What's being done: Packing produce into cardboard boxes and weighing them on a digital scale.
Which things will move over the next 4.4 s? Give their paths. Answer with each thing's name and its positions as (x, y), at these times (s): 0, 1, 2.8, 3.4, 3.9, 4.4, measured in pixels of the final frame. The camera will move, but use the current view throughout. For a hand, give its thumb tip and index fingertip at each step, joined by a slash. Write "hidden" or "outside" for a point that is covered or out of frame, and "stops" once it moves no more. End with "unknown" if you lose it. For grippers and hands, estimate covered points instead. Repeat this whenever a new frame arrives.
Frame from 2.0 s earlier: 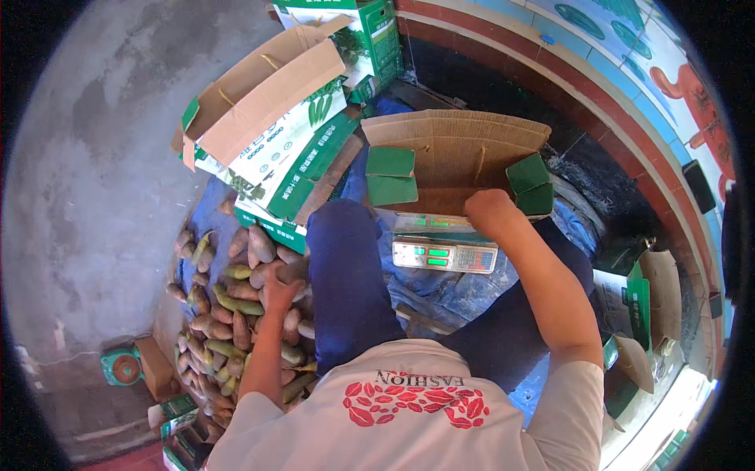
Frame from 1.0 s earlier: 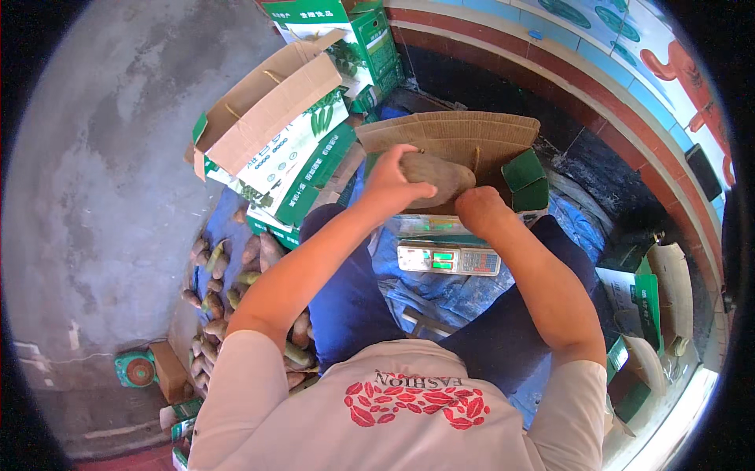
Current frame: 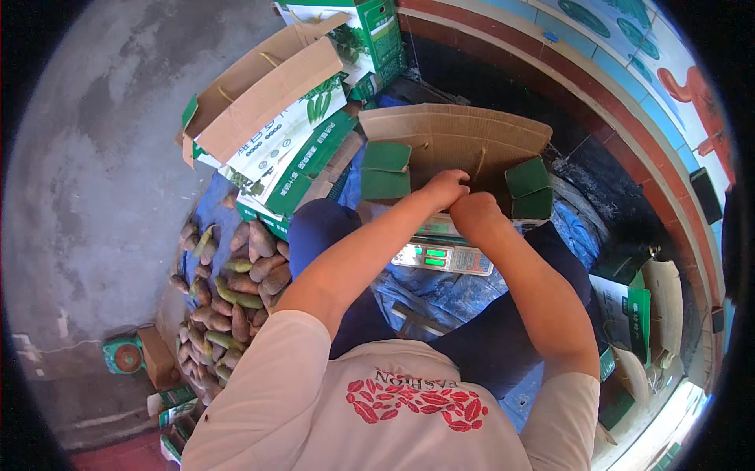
left hand: (471, 193)/(470, 178) (279, 201)/(286, 199) (243, 423)/(269, 439) (184, 446)/outside outside unknown
right hand: (467, 218)/(467, 218) (469, 225)/(470, 226) (449, 229)/(456, 214) stops

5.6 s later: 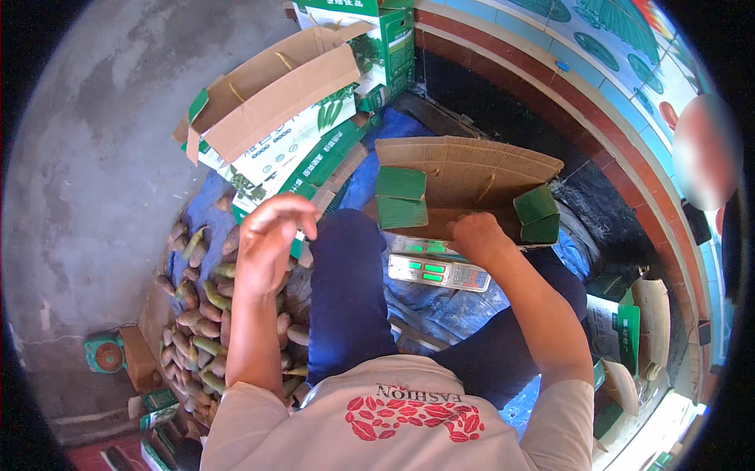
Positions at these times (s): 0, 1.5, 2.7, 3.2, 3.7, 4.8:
oblong brown radish: (300, 334) (321, 344) (328, 348) (346, 358) (338, 361) (266, 205)
left hand: (294, 239)/(318, 218) (321, 340)/(310, 328) (320, 341)/(304, 331) (340, 363)/(328, 347) (344, 366)/(339, 356) (271, 229)/(245, 213)

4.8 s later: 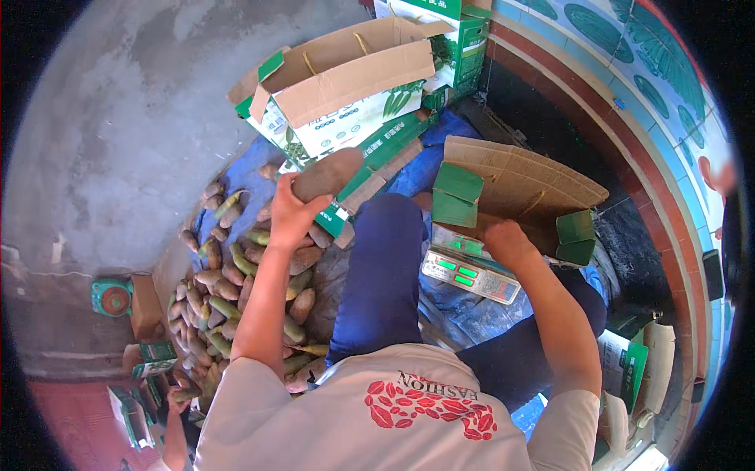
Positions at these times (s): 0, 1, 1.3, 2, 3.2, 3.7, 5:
open green cardboard box: (514, 203) (522, 200) (518, 204) (519, 195) (516, 198) (507, 202) (472, 195)
oblong brown radish: (327, 175) (482, 207) (489, 219) stops
long tapered green radish: (280, 316) (280, 316) (280, 316) (280, 316) (280, 316) (280, 316) (263, 334)
left hand: (329, 199)/(303, 178) (479, 224)/(485, 188) (480, 206)/(487, 180) (329, 265)/(325, 262) (361, 315)/(360, 313) (358, 323)/(354, 325) (292, 349)/(275, 351)
right hand: (489, 250)/(497, 245) (491, 244)/(491, 243) (487, 248)/(493, 243) (492, 243)/(497, 239) (480, 242)/(477, 230) (482, 246)/(468, 236) (460, 244)/(456, 234)

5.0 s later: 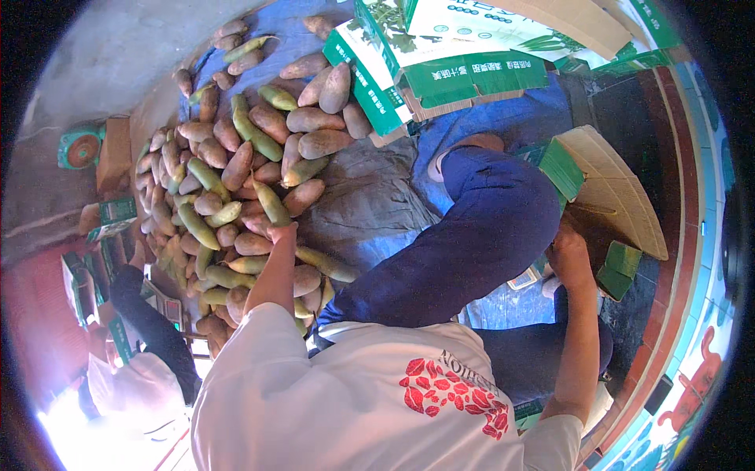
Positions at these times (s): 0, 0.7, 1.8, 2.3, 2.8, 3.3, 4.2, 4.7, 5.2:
open green cardboard box: (586, 210) (604, 231) (605, 236) (608, 240) (610, 240) (606, 234) stops
long tapered green radish: (271, 204) (318, 197) (464, 117) (620, 235) (584, 250) hidden hidden hidden hidden
left hand: (295, 227)/(275, 223) (335, 201)/(336, 204) (401, 142)/(417, 137) (606, 210)/(588, 200) (618, 228)/(625, 199) (406, 163)/(402, 154) (338, 281)/(347, 271) (330, 275)/(334, 260) (334, 275)/(339, 262)
right hand: (545, 242)/(548, 230) (555, 253)/(560, 246) (570, 262)/(578, 256) (609, 265)/(614, 266) (597, 271)/(606, 265) (571, 268)/(578, 262) (565, 260)/(570, 253) stops

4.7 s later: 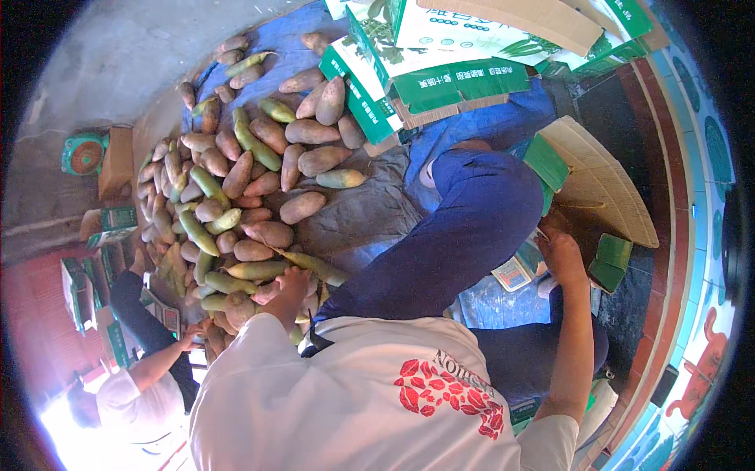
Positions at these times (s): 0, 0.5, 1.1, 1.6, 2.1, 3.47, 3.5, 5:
plump reddish-brown radish: (277, 290) (278, 288) (314, 260) (317, 219) (321, 201) (330, 160) (328, 157) (552, 216)
slender green radish with a thin root: (317, 267) (317, 267) (339, 264) (344, 237) (334, 227) stops
left hand: (307, 289)/(309, 274) (310, 289)/(314, 275) (322, 265)/(314, 233) (325, 223)/(306, 192) (327, 206)/(306, 173) (336, 182)/(316, 149) (333, 175)/(311, 144) (556, 136)/(568, 113)
right hand: (541, 240)/(543, 234) (542, 244)/(542, 232) (540, 243)/(541, 231) (539, 242)/(540, 234) (541, 244)/(541, 235) (579, 233)/(583, 235) (580, 233)/(584, 234) (553, 245)/(552, 245)

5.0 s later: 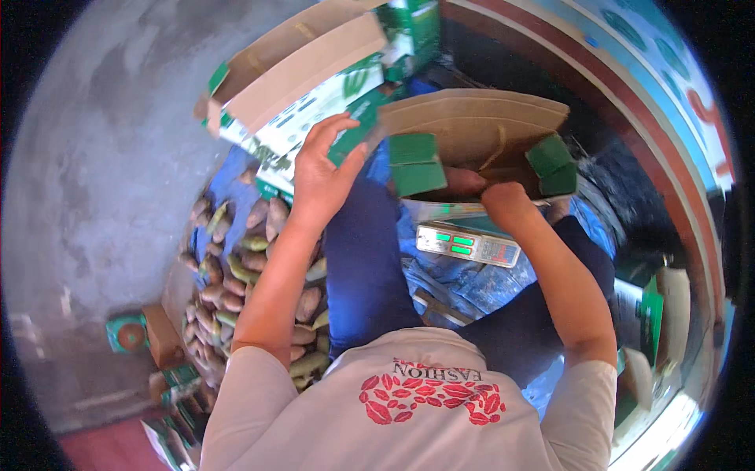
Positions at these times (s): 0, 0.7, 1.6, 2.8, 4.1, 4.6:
short green radish: hidden (273, 376) (273, 376) (273, 376) (281, 357) (262, 328)
left hand: (363, 146)/(357, 123) (340, 331)/(336, 330) (366, 368)/(359, 362) (361, 396)/(362, 378) (330, 364)/(328, 362) (296, 305)/(308, 310)
right hand: (496, 205)/(497, 206) (506, 199)/(507, 197) (515, 189)/(514, 180) (540, 184)/(541, 177) (525, 183)/(526, 177) (528, 188)/(528, 181)

